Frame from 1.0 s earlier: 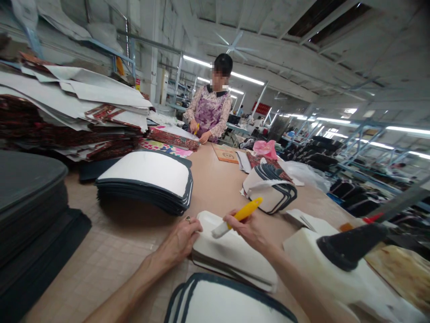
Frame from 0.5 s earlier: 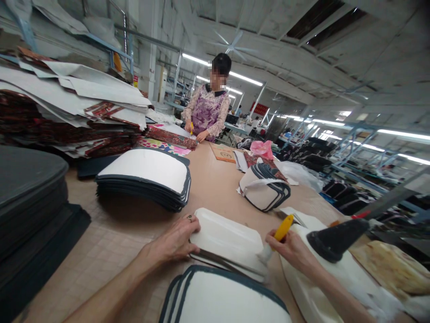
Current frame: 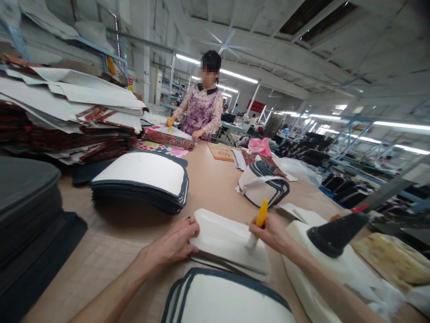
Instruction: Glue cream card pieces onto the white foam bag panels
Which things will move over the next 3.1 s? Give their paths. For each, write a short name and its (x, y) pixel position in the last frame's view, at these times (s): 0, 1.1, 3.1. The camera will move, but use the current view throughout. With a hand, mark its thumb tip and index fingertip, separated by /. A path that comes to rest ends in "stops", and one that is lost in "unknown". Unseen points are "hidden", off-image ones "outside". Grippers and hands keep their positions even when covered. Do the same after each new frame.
yellow-handled glue brush: (259, 222) (279, 248) outside
cream card piece: (230, 240) (233, 230) outside
left hand: (194, 247)/(197, 239) (195, 221)/(198, 223) outside/(201, 313)
right hand: (246, 225)/(249, 231) (274, 249)/(262, 230) outside

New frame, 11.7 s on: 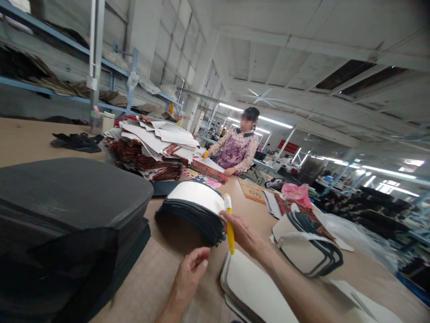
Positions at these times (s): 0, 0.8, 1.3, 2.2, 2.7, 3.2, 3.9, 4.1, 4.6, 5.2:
yellow-handled glue brush: (230, 226) outside outside outside outside outside outside (333, 281) (286, 264) (269, 267)
cream card piece: (259, 292) (259, 292) (259, 292) (259, 292) (259, 292) (259, 292) (259, 292) (259, 292) (259, 292) (267, 299)
white foam panel with dark edge: (196, 196) outside outside outside stops
left hand: (210, 261)/(210, 251) (256, 310)/(259, 285) outside outside outside (295, 299)/(281, 281) (277, 310)/(270, 321) (275, 320)/outside (277, 321)/outside (233, 267)/(244, 269)
right hand: (228, 224)/(220, 219) outside outside outside outside outside outside (311, 272)/(302, 271) (276, 266)/(274, 270) (261, 269)/(257, 272)

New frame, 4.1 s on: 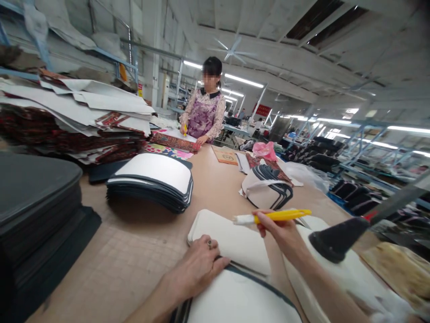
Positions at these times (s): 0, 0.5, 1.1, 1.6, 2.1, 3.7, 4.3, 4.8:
yellow-handled glue brush: (274, 216) (243, 213) (225, 220) (288, 230) (277, 249) outside outside outside
cream card piece: (232, 240) (232, 240) (229, 243) (233, 240) (235, 229) outside outside outside
left hand: (227, 261)/(224, 271) (229, 261)/(224, 269) (195, 229)/(206, 227) (203, 242)/(204, 240) (203, 222)/(202, 226) outside/(209, 305) (200, 319)/(208, 293) (206, 313)/(205, 285)
right hand: (257, 215)/(252, 215) (234, 216)/(233, 220) (217, 225)/(215, 227) (271, 229)/(265, 228) (271, 247)/(263, 237) outside outside outside

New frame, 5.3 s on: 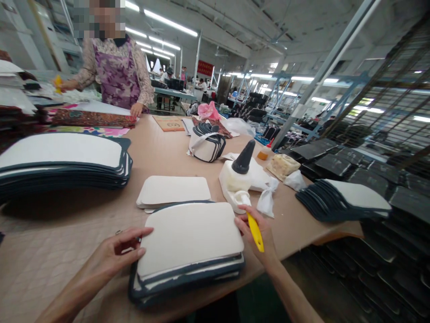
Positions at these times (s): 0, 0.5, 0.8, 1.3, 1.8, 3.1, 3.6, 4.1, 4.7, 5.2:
yellow-handled glue brush: (253, 228) (243, 236) (246, 233) (243, 229) hidden hidden hidden hidden (190, 155) (253, 223)
white foam panel with dark edge: (60, 149) (60, 149) (60, 149) (60, 149) (60, 149) (60, 149) (46, 161) (38, 153) (131, 176) (209, 231)
left hand: (149, 245)/(153, 229) (147, 241)/(153, 231) (147, 247)/(152, 235) (150, 238)/(165, 225) (190, 252)/(201, 230) (190, 260)/(178, 221) (123, 173)/(101, 148) (110, 151)/(111, 153) (114, 189)/(124, 166) (178, 275)/(190, 258)
right hand: (237, 217)/(239, 209) (231, 226)/(231, 217) (231, 232)/(234, 218) (229, 229)/(230, 222) unknown

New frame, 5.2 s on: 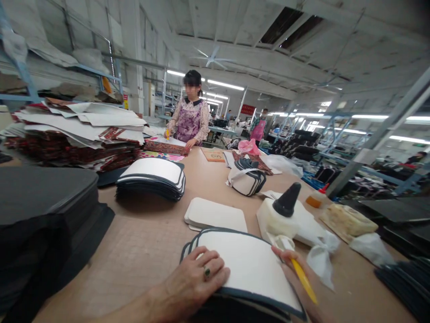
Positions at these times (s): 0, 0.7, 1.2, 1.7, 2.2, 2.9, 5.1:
yellow-handled glue brush: (300, 274) (316, 238) (327, 251) (327, 269) (272, 228) (228, 195) (327, 237)
cream card piece: (216, 214) (216, 214) (216, 214) (216, 214) (216, 214) (216, 212) (247, 225)
white foam panel with dark edge: (245, 265) (232, 262) stops
left hand: (221, 287)/(232, 276) (217, 256)/(224, 243) (210, 237)/(218, 231) (203, 228)/(210, 222) (193, 226)/(205, 223) (195, 222)/(201, 225) unknown
right hand: (279, 262)/(279, 259) (303, 232)/(304, 250) (308, 244)/(307, 249) (312, 266)/(301, 260) unknown

